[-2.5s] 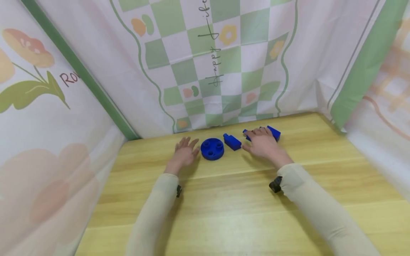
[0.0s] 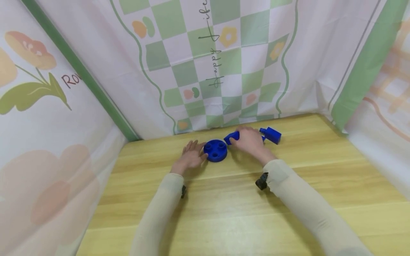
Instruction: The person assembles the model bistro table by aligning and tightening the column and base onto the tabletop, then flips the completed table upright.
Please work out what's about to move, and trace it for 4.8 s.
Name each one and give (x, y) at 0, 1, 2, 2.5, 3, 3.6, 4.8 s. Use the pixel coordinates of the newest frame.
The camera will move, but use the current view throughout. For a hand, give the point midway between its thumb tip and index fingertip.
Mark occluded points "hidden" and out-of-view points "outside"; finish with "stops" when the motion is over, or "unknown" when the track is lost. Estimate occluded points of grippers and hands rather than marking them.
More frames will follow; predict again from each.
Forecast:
blue table leg with threaded peg: (233, 138) (227, 137) (223, 138) (222, 138) stops
right hand: (242, 135) (235, 134) (229, 133) (229, 134) (229, 135) (225, 135) (229, 133)

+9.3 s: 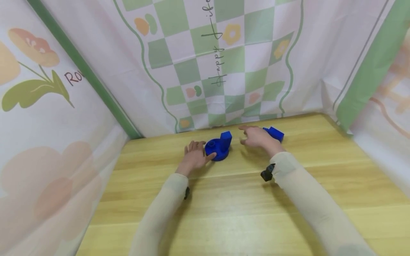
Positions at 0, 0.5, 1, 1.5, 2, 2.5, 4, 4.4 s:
blue table leg with threaded peg: (225, 140) (226, 141) (226, 144) (226, 146) (221, 148) (218, 149) (210, 147) (208, 146)
blue table leg with threaded peg: (257, 137) (257, 137) (254, 137) (255, 137) (256, 136) (256, 137) (253, 136) (246, 136)
right hand: (248, 134) (257, 131) (262, 132) (266, 134) (269, 140) (269, 139) (262, 135) (254, 133)

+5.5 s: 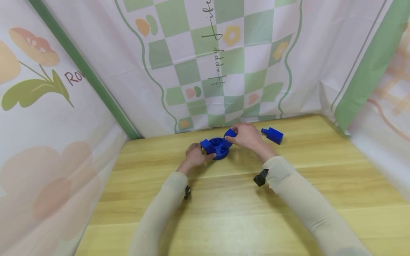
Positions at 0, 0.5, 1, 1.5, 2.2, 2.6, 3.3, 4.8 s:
blue table leg with threaded peg: (229, 137) (226, 138) (224, 138) (225, 139) (224, 143) (225, 143) (222, 142) (225, 141)
right hand: (237, 134) (232, 135) (233, 135) (232, 136) (232, 139) (231, 143) (228, 143) (232, 140)

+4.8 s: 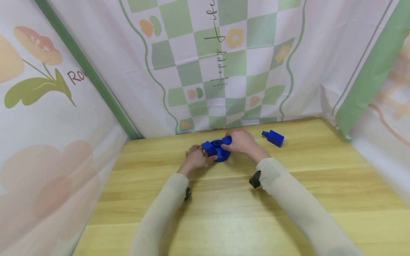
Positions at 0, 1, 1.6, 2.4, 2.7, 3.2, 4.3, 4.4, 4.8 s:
blue table leg with threaded peg: (209, 148) (209, 148) (209, 148) (208, 146) (207, 145) (207, 143) (210, 137) stops
blue table leg with threaded peg: (226, 142) (227, 144) (227, 145) (227, 145) (226, 146) (225, 147) (216, 149) (214, 149) (212, 149)
right hand: (233, 142) (236, 144) (238, 144) (247, 142) (249, 142) (253, 140) (263, 137) (264, 137) (267, 136)

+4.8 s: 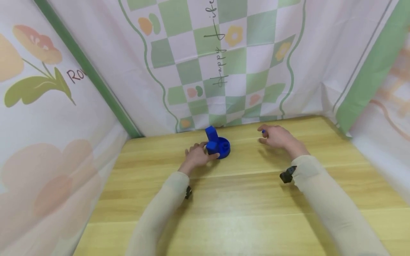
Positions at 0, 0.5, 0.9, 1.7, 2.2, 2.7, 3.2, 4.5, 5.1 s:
blue table leg with threaded peg: (265, 132) (271, 133) (272, 135) (272, 136) (271, 136) (269, 133) (266, 134) (248, 136) (238, 139)
right hand: (267, 135) (277, 133) (280, 133) (288, 138) (288, 139) (283, 132) (278, 128) (260, 130) (248, 133)

